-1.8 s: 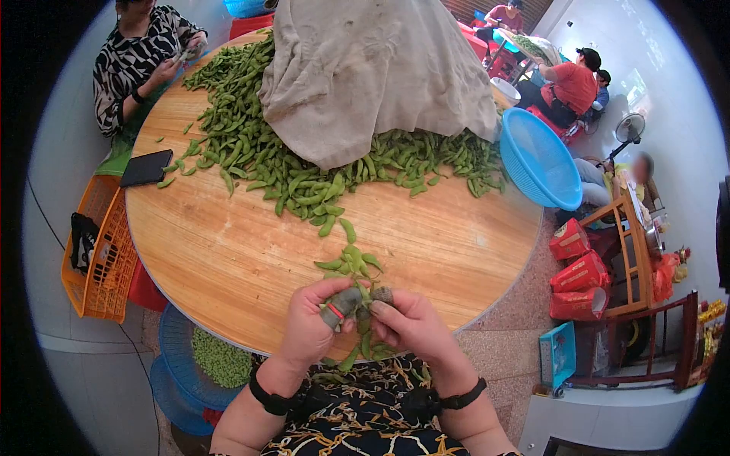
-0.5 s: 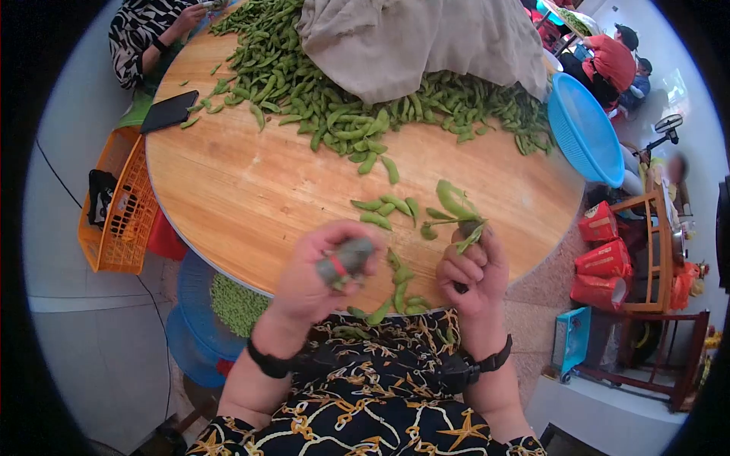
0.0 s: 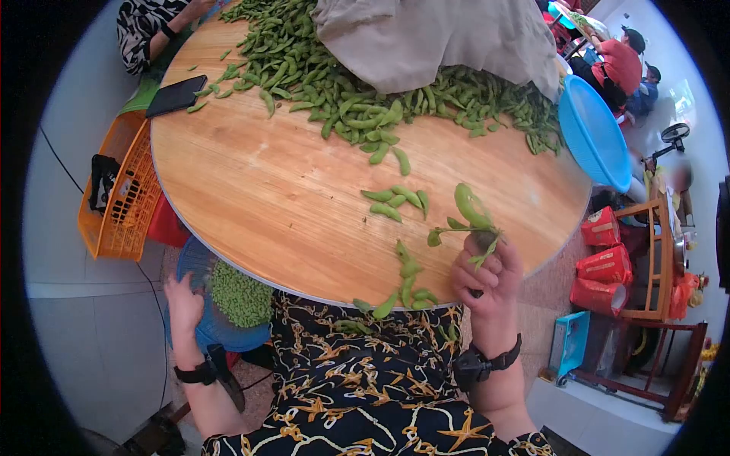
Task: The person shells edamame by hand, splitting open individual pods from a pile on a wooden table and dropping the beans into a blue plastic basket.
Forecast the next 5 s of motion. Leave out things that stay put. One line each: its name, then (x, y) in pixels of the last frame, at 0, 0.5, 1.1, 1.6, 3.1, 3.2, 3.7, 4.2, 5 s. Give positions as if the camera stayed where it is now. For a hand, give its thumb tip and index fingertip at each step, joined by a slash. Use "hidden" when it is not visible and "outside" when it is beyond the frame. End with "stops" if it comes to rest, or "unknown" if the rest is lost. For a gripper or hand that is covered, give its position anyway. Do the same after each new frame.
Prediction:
leafy edamame sprig: (470, 215) (420, 265) (396, 229) (400, 342) hidden hidden hidden hidden hidden
green edamame pod: (386, 211) (386, 211) (386, 211) (386, 211) (381, 227) (379, 227) (383, 241) (390, 220) hidden
left hand: (191, 286)/(187, 267) (415, 316)/(429, 270) (406, 252)/(401, 234) (379, 334)/(401, 319) (387, 208)/(384, 207) (386, 207)/(381, 208) (396, 229)/(386, 223) (392, 228)/(393, 209) (382, 307)/(406, 301)
right hand: (501, 236)/(492, 240) (444, 281)/(435, 276) (419, 258)/(419, 252) (438, 226)/(444, 221) (403, 229)/(396, 244) (405, 227)/(399, 250) (403, 229)/(399, 255) (406, 235)/(398, 244) (410, 223)/(415, 218)

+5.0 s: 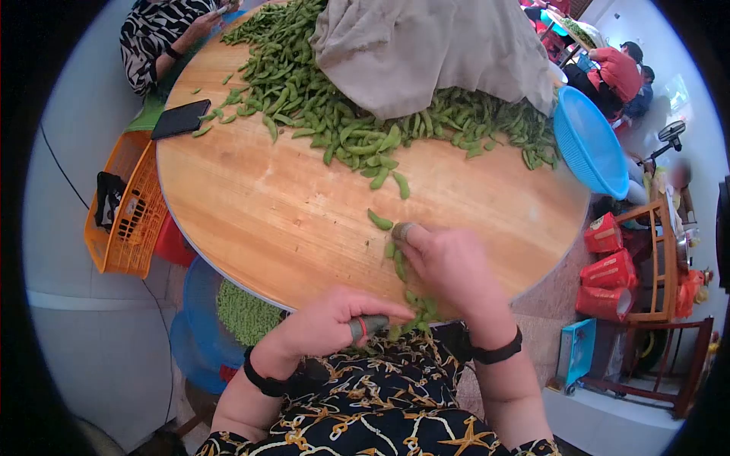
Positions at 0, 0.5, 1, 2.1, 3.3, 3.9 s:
green edamame pod: (399, 262) (382, 259) (388, 253) (386, 260) (389, 266) (384, 261)
left hand: (385, 325)/(408, 319) (379, 255)/(381, 237) (388, 260)/(379, 248) (391, 260)/(381, 242) (386, 256)/(385, 250) (405, 272)/(401, 256)
right hand: (410, 245)/(414, 239) (399, 244)/(403, 237) (400, 253)/(394, 273) (406, 268)/(395, 268) (412, 274)/(406, 298) (405, 275)/(400, 282)

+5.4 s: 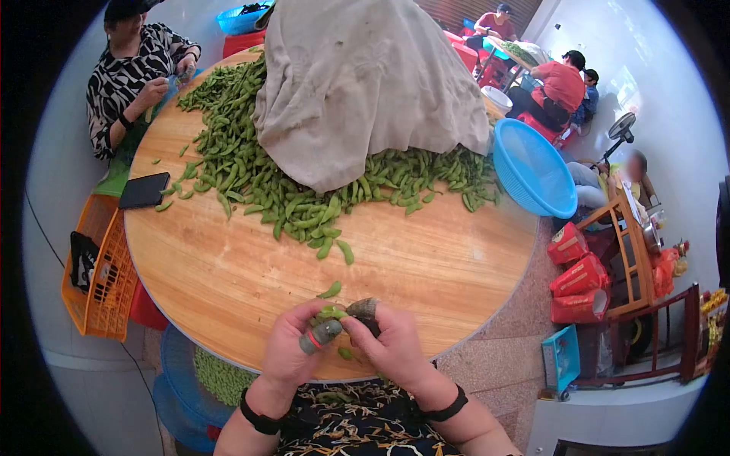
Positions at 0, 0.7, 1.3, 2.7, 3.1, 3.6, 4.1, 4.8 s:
green edamame pod: (332, 312) (337, 329) (326, 321) hidden hidden hidden hidden hidden
green edamame pod: (331, 291) (331, 291) (331, 291) (339, 361) (343, 352) hidden hidden hidden
small green edamame pod: (364, 307) (364, 307) (364, 307) (364, 307) (364, 307) (366, 315) (338, 313) (338, 328)
left hand: (332, 318)/(335, 305) (333, 327)/(334, 325) (331, 328)/(324, 312) (329, 359)/(335, 351) (336, 333)/(333, 316) (352, 347)/(356, 321) (338, 327)/(338, 320) (327, 318)/(332, 320)
right hand: (346, 322)/(348, 313) (345, 329)/(345, 349) (344, 325)/(338, 335) (351, 354)/(349, 371) (352, 332)/(346, 337) (372, 311)/(374, 309) (366, 330)/(358, 346) (349, 326)/(348, 342)

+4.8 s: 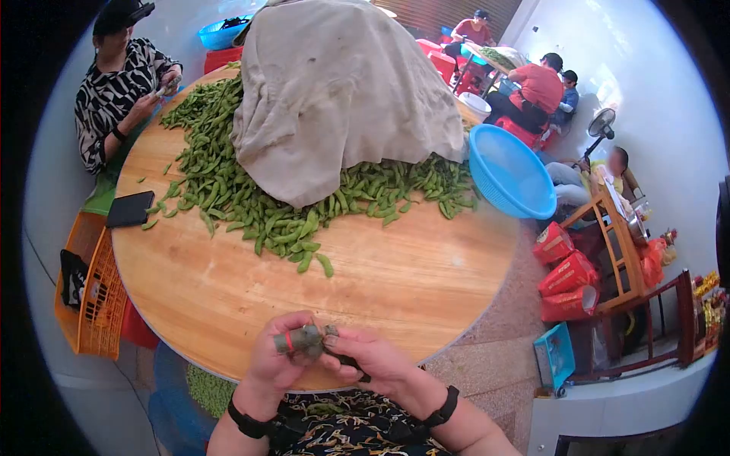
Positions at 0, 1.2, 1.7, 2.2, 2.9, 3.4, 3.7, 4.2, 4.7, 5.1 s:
green edamame pod: (325, 264) (325, 264) (322, 297) (318, 334) (317, 339) (317, 332) (298, 316) hidden hidden hidden
green edamame pod: (305, 262) (305, 262) (305, 262) (305, 262) (305, 262) (305, 262) (286, 278) (318, 285) stops
left hand: (308, 329)/(313, 330) (332, 342)/(330, 342) (317, 320)/(316, 300) (312, 324)/(312, 316) (329, 340)/(329, 337) (306, 326)/(304, 308) (296, 320)/(297, 304) (335, 344)/(330, 331) (327, 340)/(328, 327) (329, 337)/(327, 322)
right hand: (330, 336)/(330, 351) (353, 290)/(363, 289) (332, 307)/(341, 299) (334, 338)/(335, 347) (335, 344)/(335, 359) (330, 324)/(330, 338) (302, 279)/(304, 271) (342, 329)/(348, 328) (336, 320)/(343, 321) (331, 319)/(336, 316)

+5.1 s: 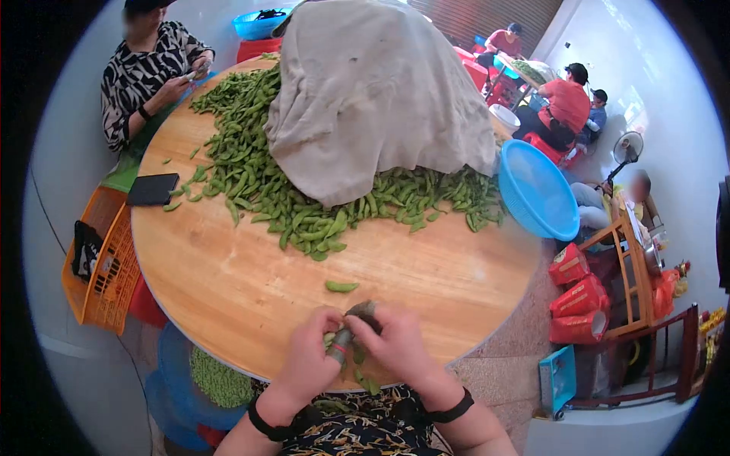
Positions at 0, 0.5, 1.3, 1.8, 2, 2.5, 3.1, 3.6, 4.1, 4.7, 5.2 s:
green edamame pod: (341, 286) (341, 286) (336, 279) (327, 319) (332, 324) (342, 339) (311, 310) hidden hidden hidden hidden
handful of edamame pods: hidden hidden hidden hidden hidden (318, 241) (318, 241) (345, 268) stops
left hand: (348, 338)/(347, 324) (339, 342)/(334, 321) (290, 307)/(297, 296) (330, 328)/(331, 314) (327, 324)/(330, 317) (336, 330)/(338, 329) (299, 300)/(308, 295) (338, 325)/(339, 308) (330, 321)/(333, 311) (334, 332)/(342, 320) (331, 325)/(332, 321)
right hand: (352, 321)/(357, 319) (351, 314)/(351, 325) (340, 291)/(353, 281) (351, 319)/(352, 331) (354, 336)/(347, 352) (354, 336)/(346, 349) (328, 278)/(333, 278) (369, 271)/(376, 262) (372, 298)/(374, 285) (352, 332)/(353, 343) (348, 336)/(345, 353)

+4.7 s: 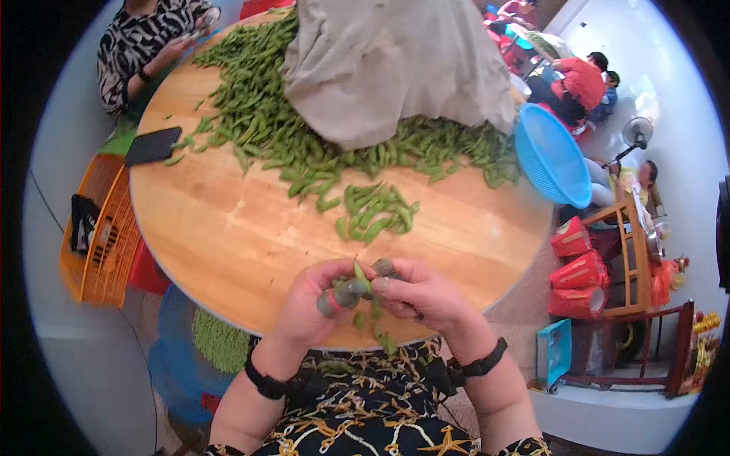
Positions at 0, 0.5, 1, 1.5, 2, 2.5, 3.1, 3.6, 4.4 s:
green edamame pod: (362, 277) (352, 272) (357, 275) (368, 272) (378, 289) (376, 309) (390, 309) hidden hidden
few green edamame pods: hidden hidden hidden hidden hidden (396, 222) (396, 222) (394, 241) (408, 258)
green edamame pod: (376, 228) (376, 228) (376, 228) (376, 228) (376, 228) (376, 228) (376, 228) (369, 243) (356, 272)
left hand: (359, 282)/(366, 269) (355, 275)/(355, 270) (374, 287)/(365, 263) (370, 292)/(371, 257) (380, 294)/(385, 258) (374, 299)/(372, 286) (353, 272)/(362, 262) (346, 265)/(358, 246) (354, 284)/(360, 270)
right hand: (377, 282)/(377, 295) (372, 288)/(367, 306) (378, 286)/(374, 294) (373, 276)/(379, 273) (386, 280)/(387, 282) (390, 279)/(389, 283) (399, 292)/(396, 289) (388, 245)/(395, 243) (379, 288)/(377, 304)

